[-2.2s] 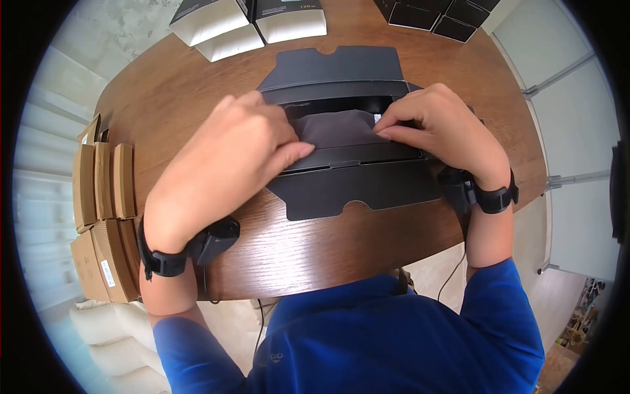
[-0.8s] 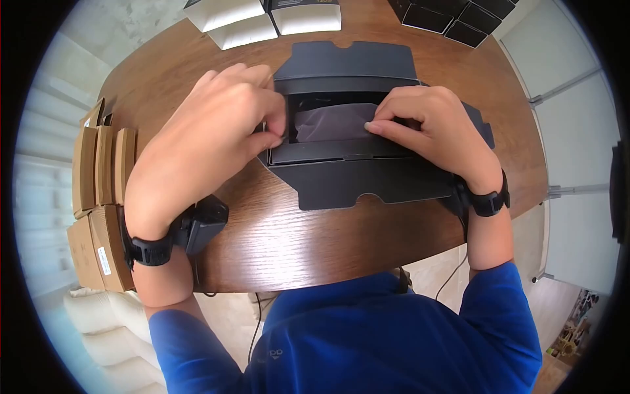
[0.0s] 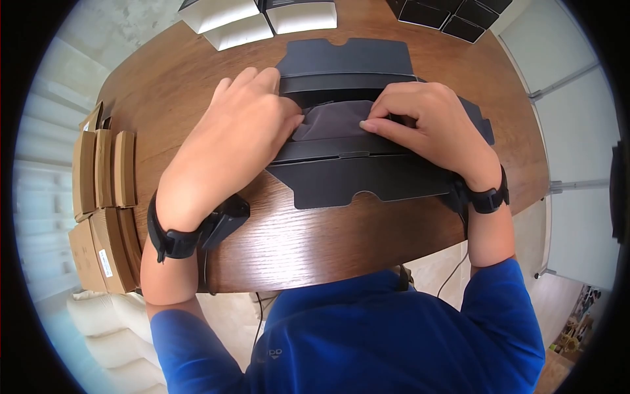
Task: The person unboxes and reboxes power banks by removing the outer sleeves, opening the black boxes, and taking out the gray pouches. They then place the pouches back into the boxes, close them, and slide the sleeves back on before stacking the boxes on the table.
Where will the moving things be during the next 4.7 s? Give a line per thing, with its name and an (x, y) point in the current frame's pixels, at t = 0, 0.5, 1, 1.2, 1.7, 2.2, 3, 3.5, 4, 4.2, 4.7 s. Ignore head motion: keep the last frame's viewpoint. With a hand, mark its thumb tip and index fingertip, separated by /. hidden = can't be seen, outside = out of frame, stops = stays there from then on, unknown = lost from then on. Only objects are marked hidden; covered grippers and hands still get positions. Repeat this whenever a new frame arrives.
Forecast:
gray fabric pouch: (335, 120) (332, 120) (335, 120) (335, 120) (333, 120) (339, 118) (342, 120) (334, 120) (334, 121) (332, 121) (347, 117)
left hand: (290, 116)/(289, 103) (260, 131)/(261, 119) (294, 110)/(285, 109) (287, 81)/(271, 83) (271, 133)/(273, 121) (301, 116)/(300, 108) (298, 98)/(278, 97) (298, 96)/(282, 104) (234, 107)/(230, 114) (274, 105)/(254, 120) (300, 85)/(307, 61)

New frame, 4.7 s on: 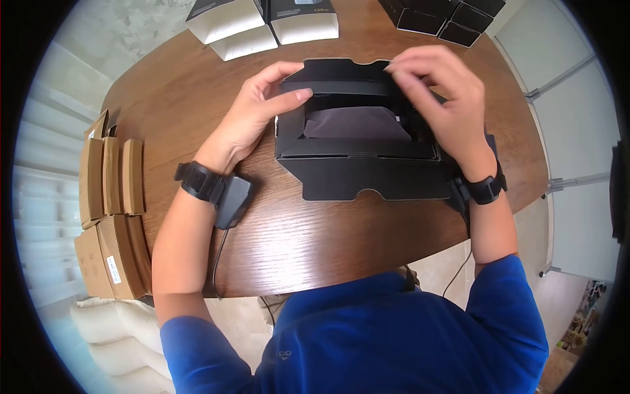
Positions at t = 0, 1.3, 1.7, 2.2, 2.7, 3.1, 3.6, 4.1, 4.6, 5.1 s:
black box with robot drawing: (357, 140) (357, 126) (352, 127) (354, 132) (328, 145) (303, 134) (310, 132) (316, 133) (317, 134) (323, 134)
left hand: (307, 94)/(312, 71) (314, 120)/(326, 100) (315, 127)/(330, 99) (317, 124)/(331, 97) (316, 124)/(328, 96) (292, 80)/(314, 83) (283, 63)/(313, 76) (296, 80)/(319, 83) (301, 84)/(319, 81) (302, 84)/(319, 85)
right hand: (403, 77)/(400, 70) (399, 105)/(396, 90) (420, 89)/(414, 76) (470, 174)/(448, 176) (479, 94)/(544, 48) (313, 147)/(281, 135) (300, 160)/(291, 146) (307, 147)/(307, 140) (316, 140)/(307, 138) (306, 157)/(312, 143)

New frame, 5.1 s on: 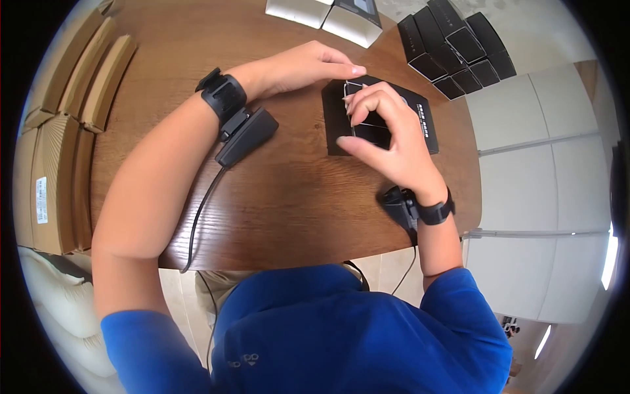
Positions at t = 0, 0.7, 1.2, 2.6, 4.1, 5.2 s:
black box with robot drawing: (380, 117) (403, 135) (407, 125) (435, 130) (424, 132) (427, 139)
printed 130W power bank sleeve: outside outside outside outside (330, 16) (326, 89)
left hand: (361, 71)/(358, 79) (380, 106)/(371, 116) (391, 100)/(374, 115) (414, 91)/(397, 72) (310, 49)/outside (293, 32)/(293, 50)
right hand: (353, 130)/(367, 120) (432, 167)/(420, 147) (419, 176)/(432, 140) (457, 172)/(433, 148) (447, 172)/(424, 150) (462, 179)/(433, 159)

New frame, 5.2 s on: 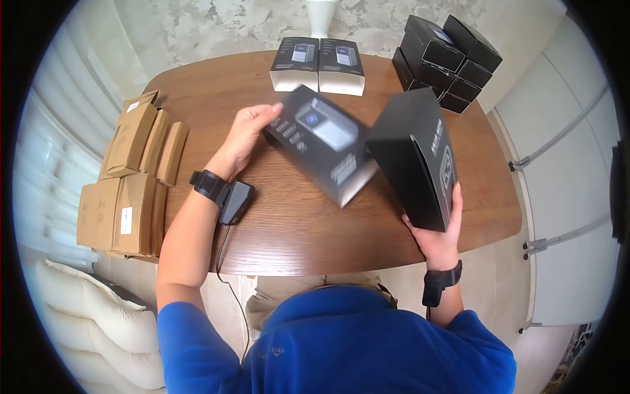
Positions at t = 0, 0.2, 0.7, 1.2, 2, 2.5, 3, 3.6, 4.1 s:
black box with robot drawing: (415, 158) (410, 167) (401, 173) (393, 182) (394, 186) (412, 197) hidden hidden hidden
printed 130W power bank sleeve: (320, 141) (310, 118) (311, 114) (303, 119) (315, 129) (361, 164) (365, 159) (371, 154) (351, 158)
left hand: (281, 108)/(288, 120) (259, 94)/(270, 104) (253, 86)/(269, 94) (244, 81)/(263, 83) (264, 91)/(281, 96) (325, 136)/(324, 117) (327, 133)/(326, 109) (331, 140)/(318, 103) (320, 138)/(309, 117)
right hand: (459, 184)/(427, 174) (460, 188)/(428, 179) (447, 187)/(419, 180) (430, 192)/(414, 181) (430, 202)/(418, 186) (401, 194)/(411, 165) (409, 189)/(425, 166) (404, 184)/(429, 163) (393, 186)/(394, 176)

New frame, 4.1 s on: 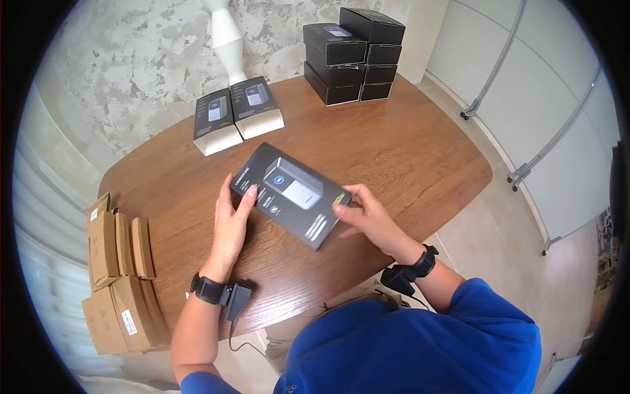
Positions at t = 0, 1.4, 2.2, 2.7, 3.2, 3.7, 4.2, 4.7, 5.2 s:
printed 130W power bank sleeve: (291, 193) (267, 201) (267, 201) (267, 201) (267, 201) (270, 202) (315, 164) (338, 155) (334, 159)
black box with robot drawing: (372, 25) (372, 25) (386, 9) (436, 120) (433, 155) stops
left hand: (253, 190)/(240, 172) (260, 232)/(230, 193) (318, 236)/(287, 187) (303, 254)/(277, 198) (258, 246)/(224, 202) (263, 232)/(251, 213) (324, 215)/(285, 166) (312, 139)/(331, 145) (316, 147)/(326, 154)
right hand: (337, 205)/(338, 192) (320, 159)/(316, 133) (418, 5)/(409, 12) (463, 128)/(468, 117) (453, 180)/(462, 164) (323, 217)/(323, 184) (350, 175)/(340, 154) (369, 165)/(366, 146) (363, 170)/(366, 147)

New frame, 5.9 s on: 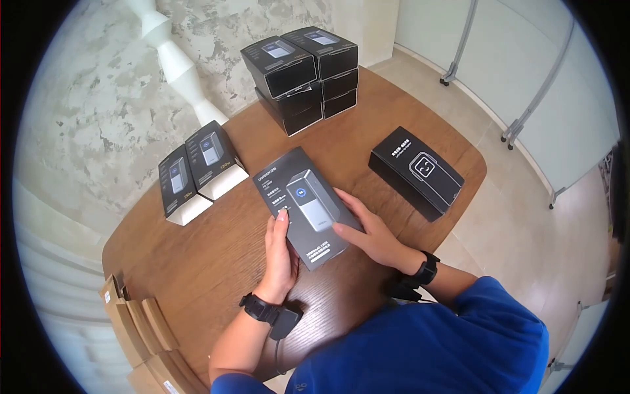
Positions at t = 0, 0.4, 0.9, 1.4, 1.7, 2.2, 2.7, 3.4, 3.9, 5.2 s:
black box with robot drawing: hidden hidden (289, 37) (285, 48) (278, 49) (266, 35) (234, 35) hidden hidden hidden
printed 130W power bank sleeve: (307, 207) (331, 174) (270, 21) (272, 39) (266, 40) (267, 32) (235, 31) (283, 209) (275, 219) (192, 276)
sleeved 130W power bank box: (279, 64) (279, 64) (279, 64) (279, 64) (282, 77) (282, 63) (248, 66) (307, 270) (305, 275) (222, 323)
left hand: (278, 211)/(295, 204) (316, 226)/(325, 221) (333, 238)/(335, 234) (288, 157)/(274, 139) (241, 47)/(253, 60) (229, 30)/(247, 54) (192, 40)/(226, 36) (263, 276)/(276, 241) (217, 231)/(227, 212) (171, 252)/(153, 226)
right hand: (335, 227)/(336, 190) (376, 172)/(363, 154) (291, 4)/(285, 12) (280, 23)/(288, 34) (273, 28)/(296, 37) (266, 17)/(287, 31) (238, 8)/(265, 26) (321, 246)/(335, 225) (322, 200)/(322, 168) (273, 110)/(290, 77)

